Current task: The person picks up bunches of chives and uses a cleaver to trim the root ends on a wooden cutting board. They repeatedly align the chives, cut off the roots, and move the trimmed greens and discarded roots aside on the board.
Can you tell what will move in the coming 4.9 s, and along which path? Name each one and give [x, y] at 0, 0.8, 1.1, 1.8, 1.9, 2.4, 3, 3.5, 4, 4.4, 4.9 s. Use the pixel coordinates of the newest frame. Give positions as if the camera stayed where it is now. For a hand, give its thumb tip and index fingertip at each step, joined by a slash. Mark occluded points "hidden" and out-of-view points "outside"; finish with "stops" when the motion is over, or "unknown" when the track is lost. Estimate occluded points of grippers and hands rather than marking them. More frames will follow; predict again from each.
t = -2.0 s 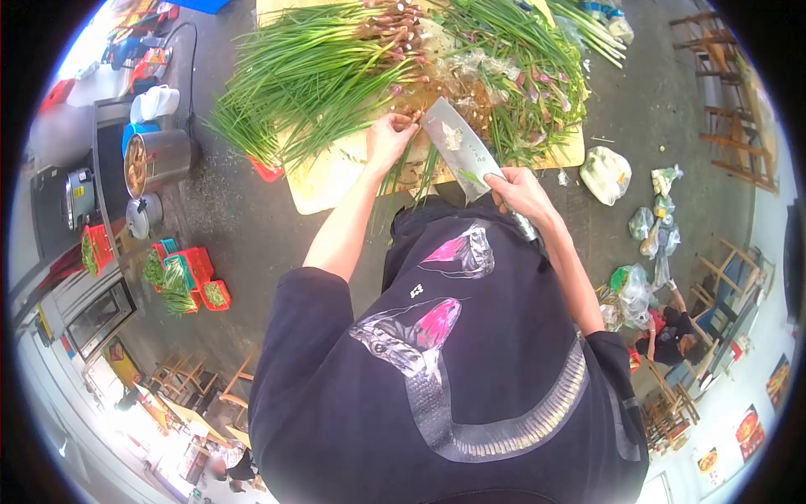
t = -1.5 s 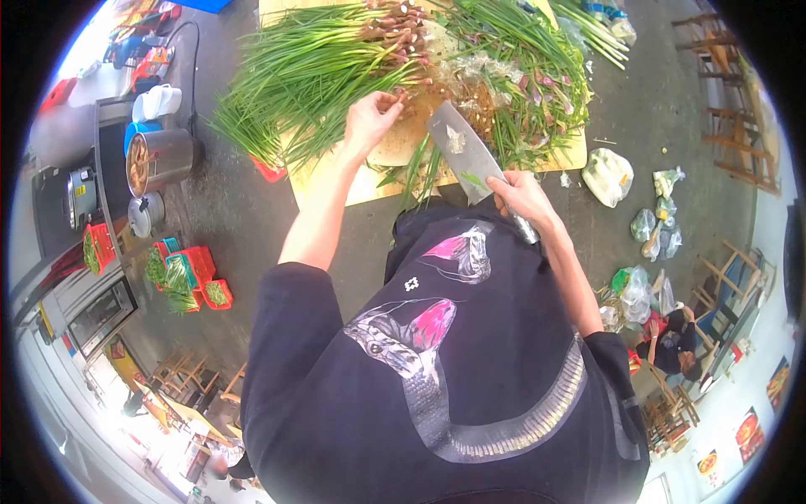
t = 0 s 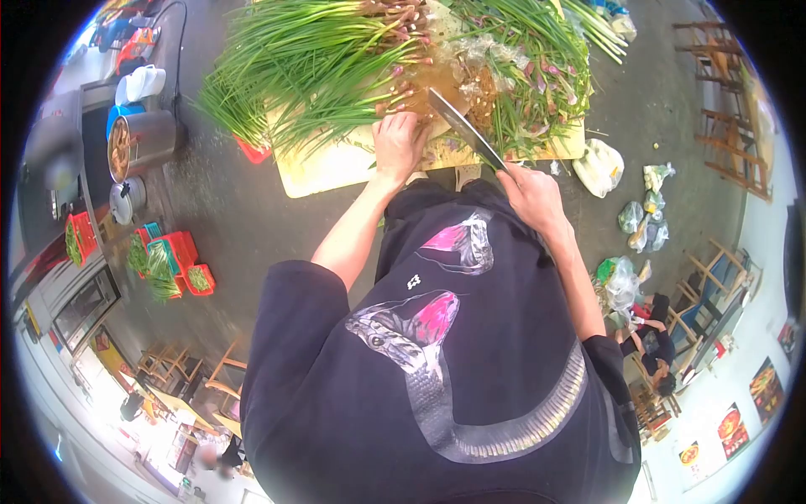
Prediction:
steel cleaver: [471, 134] [457, 142] [458, 140] [489, 120] [480, 120] [488, 129] [477, 135] [452, 137] [449, 142] stops
chive stalk with purple bulb: [385, 144] [391, 145] [391, 145] [392, 142] [391, 138] [321, 69] hidden hidden hidden hidden hidden
left hand: [427, 129]/[419, 122] [424, 125]/[421, 118] [423, 127]/[419, 123] [426, 127]/[425, 118] [425, 121]/[424, 112] [380, 43]/[375, 32] [400, 116]/[399, 108] [410, 135]/[411, 128] stops
right hand: [502, 175]/[507, 176] [493, 179]/[500, 180] [494, 178]/[502, 180] [512, 161]/[521, 168] [505, 164]/[514, 170] [509, 173]/[515, 181] [501, 177]/[509, 184] [488, 173]/[499, 177] [487, 177]/[492, 174] stops

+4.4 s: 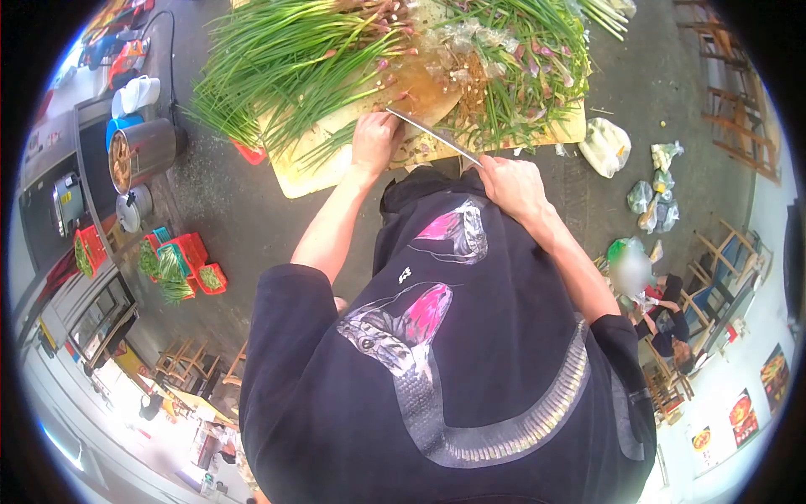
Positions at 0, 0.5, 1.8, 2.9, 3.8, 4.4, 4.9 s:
steel cleaver: [437, 137] [434, 135] [482, 102] [440, 122] [441, 122] [439, 124] [449, 122]
chive stalk with purple bulb: [345, 136] [344, 139] [291, 66] hidden hidden hidden hidden
chive stalk with purple bulb: hidden hidden [353, 127] [364, 139] [363, 137] [365, 133] [364, 141]
left hand: [401, 129]/[405, 117] [401, 128]/[402, 119] [342, 45]/[342, 35] [406, 113]/[402, 112] stops
right hand: [483, 169]/[491, 171] [485, 168]/[486, 167] [504, 147]/[512, 153] [472, 159]/[481, 164] [473, 160]/[482, 163] [471, 162]/[481, 169] [483, 157]/[491, 161]

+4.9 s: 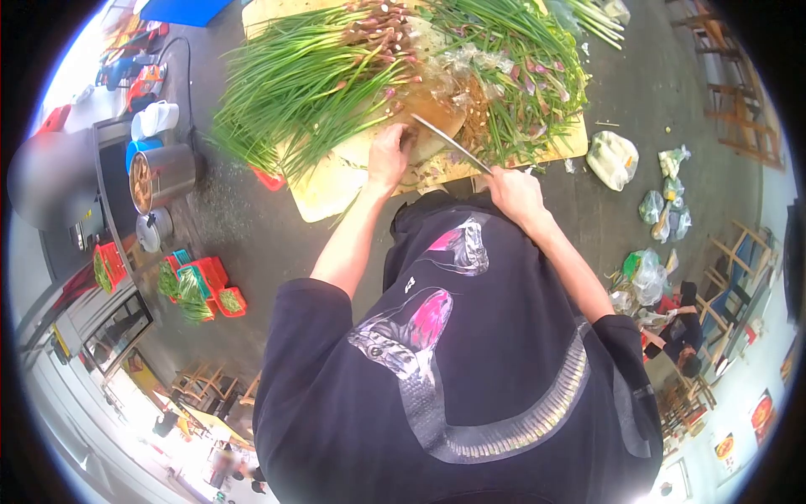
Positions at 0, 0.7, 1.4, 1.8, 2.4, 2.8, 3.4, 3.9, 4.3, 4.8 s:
steel cleaver: [455, 145] [473, 133] [451, 135] [451, 136] [444, 129] [474, 118] [482, 122] [470, 126] [458, 124] [458, 123]
left hand: [413, 138]/[410, 133] [408, 118]/[399, 108] [421, 127]/[419, 120] [421, 125]/[419, 120] [418, 128]/[413, 123] [399, 106]/[392, 97] [402, 112]/[396, 107] [422, 115]/[422, 106] [427, 114]/[420, 114] [429, 114]/[422, 114]
right hand: [488, 176]/[496, 180] [498, 175]/[505, 179] [484, 168]/[493, 172] [487, 171]/[496, 176] [483, 165]/[488, 168] [498, 160]/[507, 165] [503, 164]/[510, 171] [495, 167]/[504, 173] [487, 162]/[496, 167] [487, 159]/[495, 162]

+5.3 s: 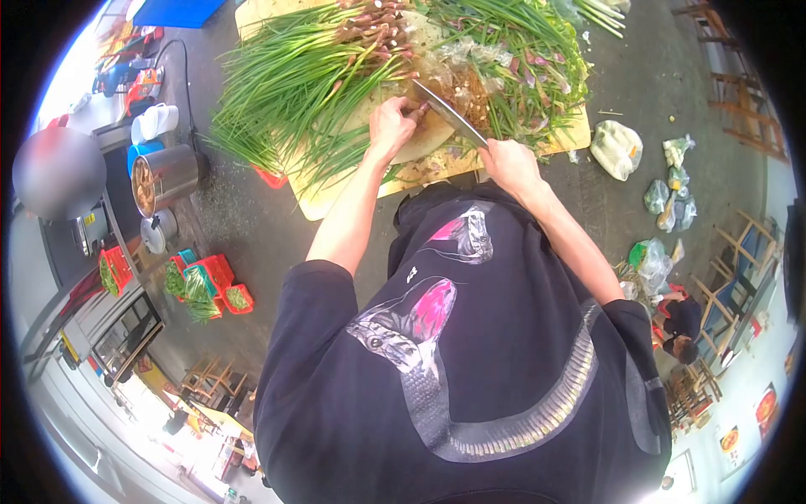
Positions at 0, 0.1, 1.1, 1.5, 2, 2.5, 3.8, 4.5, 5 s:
steel cleaver: [452, 116] [451, 116] [475, 115] [475, 116] [476, 121] [444, 128] [488, 136] [487, 141] [490, 152]
small bunch of chives: [350, 149] [350, 149] [349, 152] [377, 138] [377, 138] [360, 129] [345, 117] [351, 121] [336, 120]
left hand: [425, 110]/[417, 109] [423, 109]/[416, 108] [409, 130]/[406, 117] [387, 94]/[377, 80] [383, 82]/[380, 72] [374, 141]/[368, 135] [382, 96]/[382, 88] [377, 129]/[360, 110] [368, 122]/[366, 103]
right hand: [481, 152]/[493, 156] [478, 152]/[490, 155] [497, 155]/[506, 162] [493, 161]/[503, 167] [496, 163]/[504, 170] [477, 155]/[492, 162] [523, 178]/[525, 181] [522, 175]/[522, 173] [516, 200]/[518, 200]

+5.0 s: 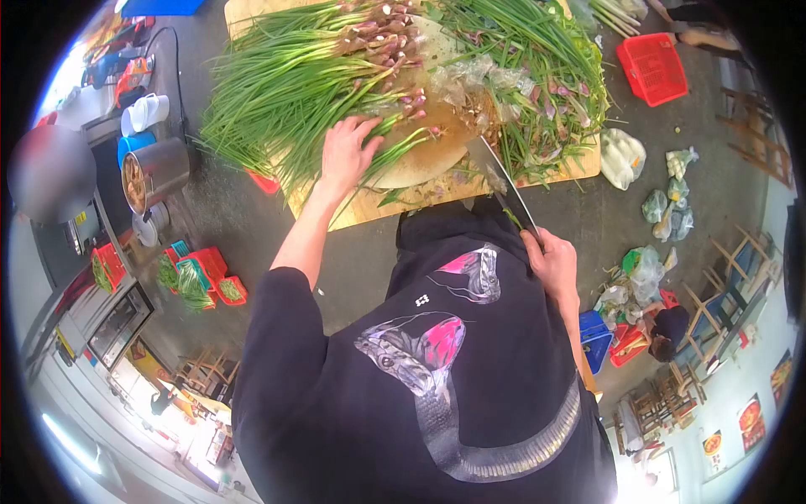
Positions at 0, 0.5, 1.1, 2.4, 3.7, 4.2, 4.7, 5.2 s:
steel cleaver: [504, 184] [497, 193] [500, 205] [504, 156] [482, 154] [472, 155] [473, 151] [442, 155]
small bunch of chives: [345, 139] [331, 99] [327, 76] [324, 92] [324, 92] hidden hidden hidden
large bunch of chives: [302, 88] [301, 78] [295, 67] stops
chive stalk with purple bulb: [383, 160] [383, 160] [383, 160] [381, 149] [399, 162] [389, 164] [378, 174] [377, 185]
chive stalk with purple bulb: hidden [377, 158] [377, 158] [378, 165] [364, 139] stops
left hand: [379, 141]/[377, 120] [358, 107]/[349, 83] [364, 79]/[348, 42] [401, 157]/[395, 147] [425, 144]/[429, 127] [421, 148]/[421, 139] [419, 158]/[416, 153] [419, 157]/[411, 156]
right hand: [526, 236]/[528, 234] [520, 243]/[523, 243] [520, 249]/[524, 250] [529, 204]/[535, 205] [517, 193]/[525, 194] [506, 190]/[516, 193] [505, 193]/[511, 193] [477, 190]/[484, 192]

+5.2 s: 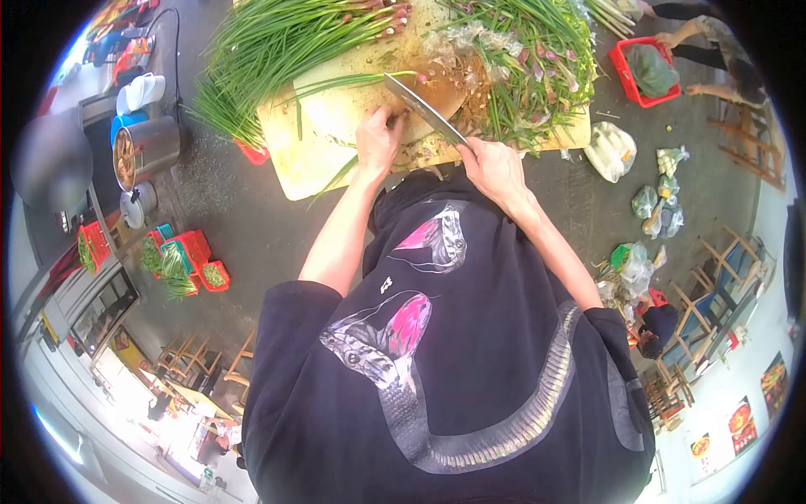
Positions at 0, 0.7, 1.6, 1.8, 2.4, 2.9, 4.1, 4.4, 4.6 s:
steel cleaver: [426, 112] [431, 116] [489, 128] [488, 125] [446, 103] [431, 106] [433, 102] [479, 92] [455, 111]
chive stalk with purple bulb: [360, 154] [367, 153] [337, 60] hidden hidden hidden hidden hidden hidden
chive stalk with purple bulb: [343, 81] [343, 81] [343, 81] [352, 80] [374, 148] [362, 159] [367, 160] [327, 153] [286, 89]
left hand: [402, 117]/[395, 116] [401, 116]/[394, 115] [385, 47]/[393, 36] [413, 85]/[417, 76] [407, 101]/[401, 109] [405, 104]/[398, 111] [403, 100]/[402, 104] [370, 92]/[373, 87] [345, 51]/[350, 42]
right hand: [461, 147]/[469, 153] [463, 153]/[473, 157] [510, 171]/[517, 177] [510, 170]/[516, 176] [476, 148]/[482, 151] [467, 144]/[476, 148] [466, 140]/[476, 146] [499, 139]/[507, 145] [481, 154]/[488, 159]

